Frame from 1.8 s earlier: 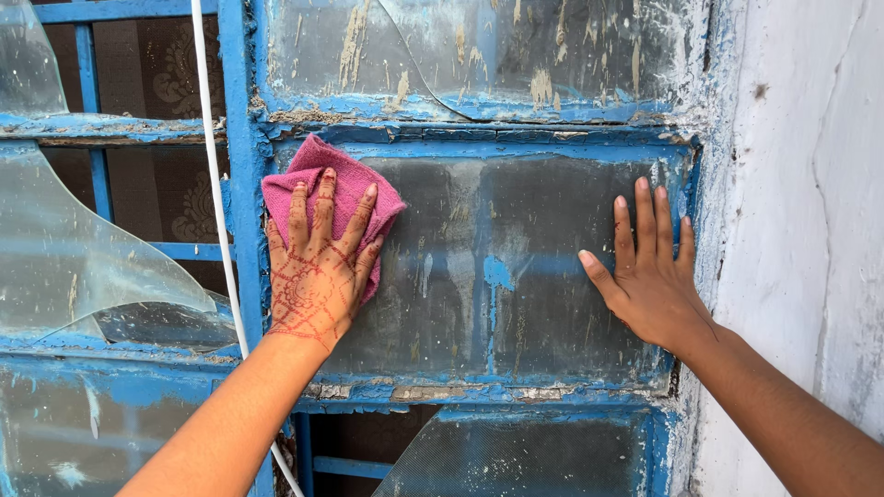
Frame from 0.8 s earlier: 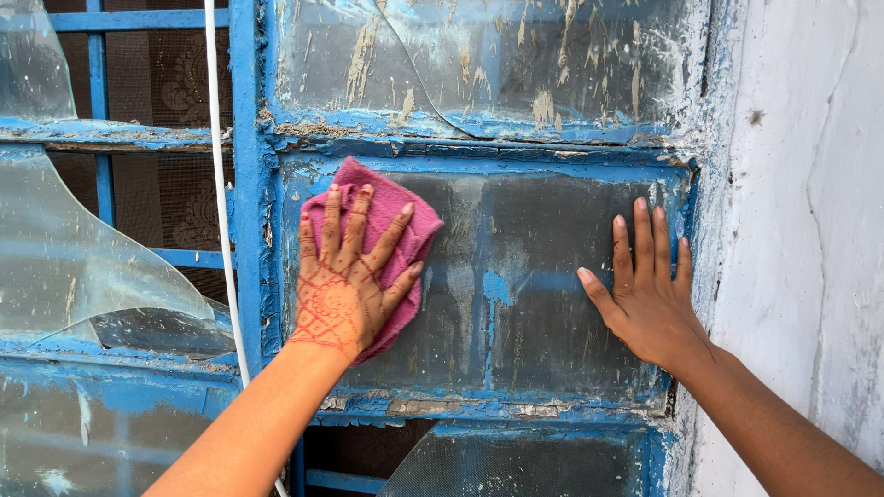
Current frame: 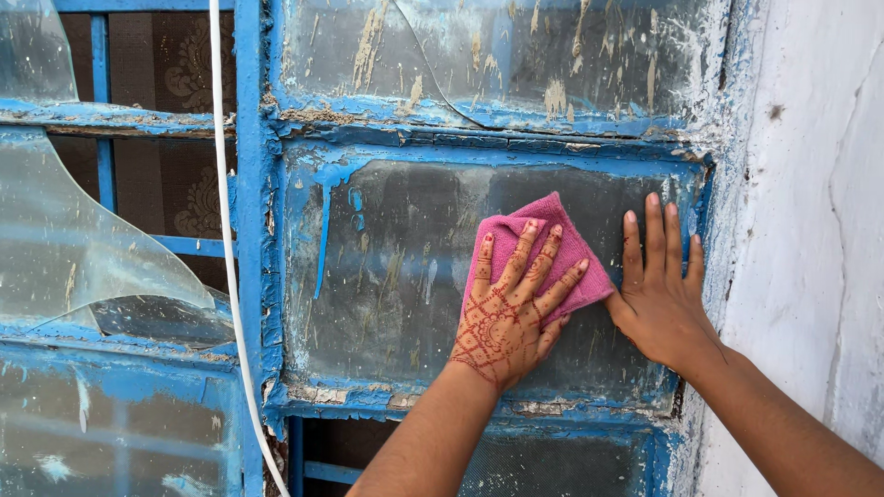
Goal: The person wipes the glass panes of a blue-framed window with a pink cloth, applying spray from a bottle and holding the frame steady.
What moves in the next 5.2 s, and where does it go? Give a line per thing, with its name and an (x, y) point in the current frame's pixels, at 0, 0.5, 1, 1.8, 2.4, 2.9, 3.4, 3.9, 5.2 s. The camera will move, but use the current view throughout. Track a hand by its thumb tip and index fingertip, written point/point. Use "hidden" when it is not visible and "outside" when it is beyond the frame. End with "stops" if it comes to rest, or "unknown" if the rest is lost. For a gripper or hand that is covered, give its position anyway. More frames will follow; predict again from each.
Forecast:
pink cloth: (536, 266) (450, 296) (408, 295) (414, 266) (513, 259) (566, 244) (637, 223) (495, 314) (561, 232)
left hand: (571, 322)/(588, 261) (463, 357)/(490, 305) (438, 346)/(444, 289) (459, 292)/(424, 231) (454, 301)/(437, 229) (408, 339)/(391, 271) (408, 351)/(386, 277) (400, 345)/(386, 277) (393, 338)/(387, 278)
right hand: (599, 279)/(634, 211) (597, 278)/(636, 209) (596, 275)/(637, 209) (512, 310)/(534, 240) (496, 319)/(494, 257) (557, 308)/(548, 250) (596, 266)/(626, 205) (505, 369)/(466, 328) (552, 282)/(539, 219)

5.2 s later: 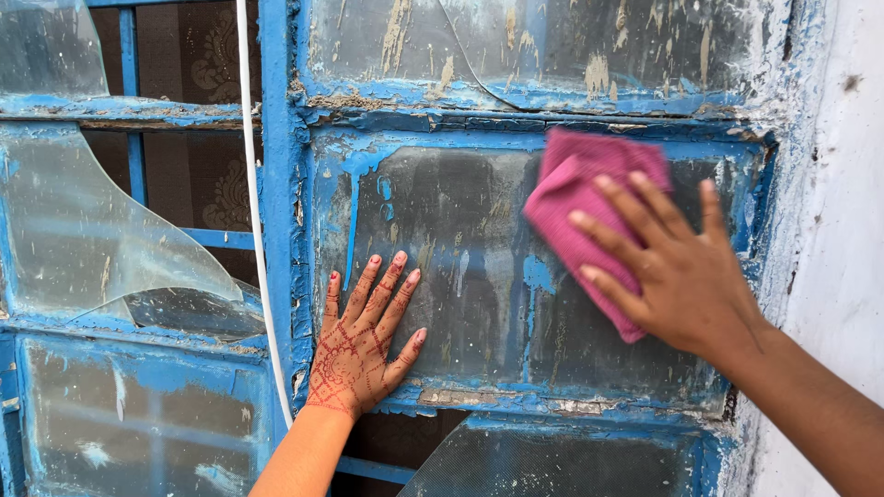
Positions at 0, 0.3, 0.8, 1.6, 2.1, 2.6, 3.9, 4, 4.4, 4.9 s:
pink cloth: (601, 221) (511, 313) (564, 262) (543, 322) (553, 298) (624, 213) (660, 202) (607, 235) (514, 303) (697, 198)
right hand: (591, 273)/(577, 207) (523, 390)/(482, 348) (553, 341)/(536, 273) (571, 394)/(529, 346) (558, 380)/(526, 319) (577, 280)/(597, 208) (618, 262)/(631, 194) (578, 295)/(585, 228) (520, 376)/(489, 324) (644, 254)/(676, 185)

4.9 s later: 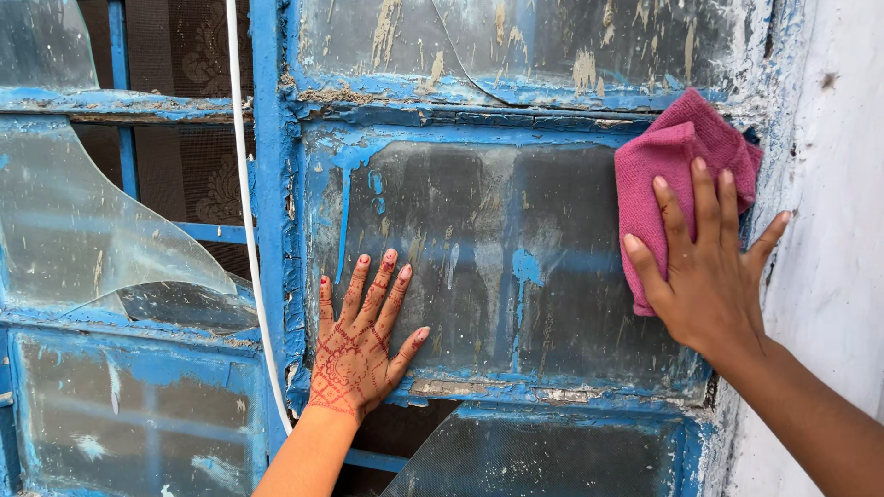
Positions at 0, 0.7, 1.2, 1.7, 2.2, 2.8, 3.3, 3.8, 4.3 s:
pink cloth: (682, 193) (679, 195) (493, 302) (594, 231) (665, 190) (668, 187) (558, 260) (525, 280) (628, 193)
right hand: (630, 248)/(662, 180) (622, 252)/(652, 181) (506, 368)/(473, 321) (558, 297)/(563, 232) (617, 247)/(640, 178) (619, 244)/(640, 177) (562, 320)/(541, 263) (523, 351)/(500, 297) (587, 257)/(596, 194)

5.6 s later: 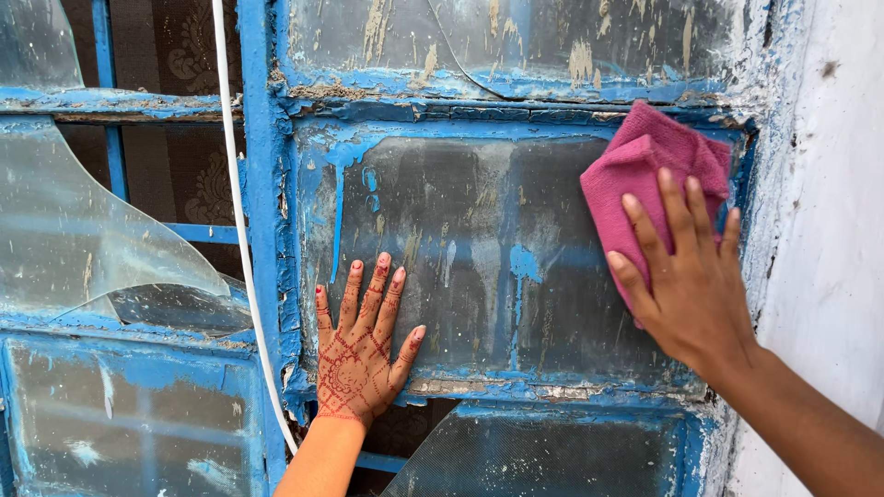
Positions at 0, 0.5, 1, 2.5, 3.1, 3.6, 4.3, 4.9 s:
pink cloth: (653, 200) (550, 230) (494, 297) (410, 292) (504, 302) (627, 194) (596, 264) (615, 262)
left hand: (420, 328)/(400, 269) (419, 327)/(400, 269) (420, 345)/(398, 275) (387, 401)/(350, 280) (445, 341)/(404, 254) (435, 328)/(402, 257) stops
right hand: (612, 265)/(618, 200) (568, 295)/(535, 243) (509, 369)/(471, 324) (424, 359)/(387, 322) (524, 377)/(485, 334) (607, 265)/(602, 199) (581, 327)/(570, 266) (569, 328)/(580, 252)

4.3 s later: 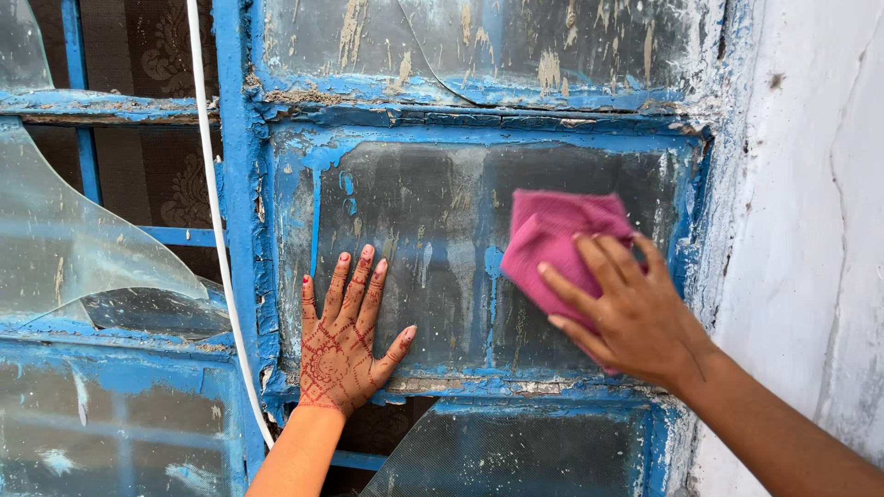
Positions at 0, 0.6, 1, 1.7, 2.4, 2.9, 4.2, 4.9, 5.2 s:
pink cloth: (570, 265) (587, 263) (523, 307) (499, 305) (560, 241) (480, 325) (518, 292) (573, 230) (536, 257)
left hand: (413, 327)/(382, 259) (412, 328)/(381, 261) (412, 325)/(382, 258) (406, 324)/(382, 261) (403, 324)/(382, 262) (404, 322)/(382, 260) (399, 320)/(382, 263) stops
right hand: (556, 325)/(546, 267) (544, 327)/(555, 253) (527, 368)/(492, 322) (521, 362)/(483, 326) (561, 304)/(532, 253) (511, 390)/(466, 367) (546, 353)/(504, 317) (567, 287)/(544, 236) (521, 322)/(503, 268)

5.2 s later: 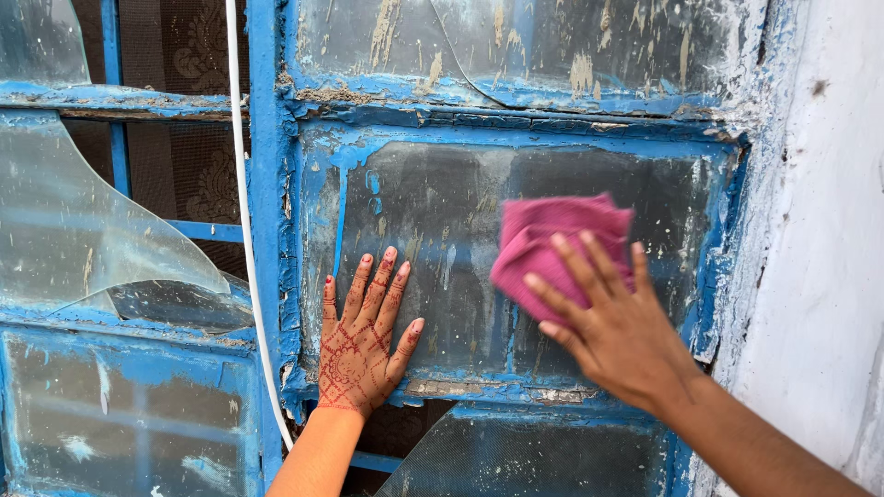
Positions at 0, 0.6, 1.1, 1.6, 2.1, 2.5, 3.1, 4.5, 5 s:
pink cloth: (564, 262) (579, 256) (667, 222) (576, 258) (485, 327) (681, 207) (694, 203) (555, 275) (516, 306)
right hand: (547, 327)/(530, 272) (560, 321)/(546, 259) (626, 280)/(633, 214) (582, 318)/(552, 269) (505, 390)/(466, 357) (619, 248)/(640, 196) (634, 240)/(667, 185) (567, 334)/(537, 286) (524, 378)/(490, 335)

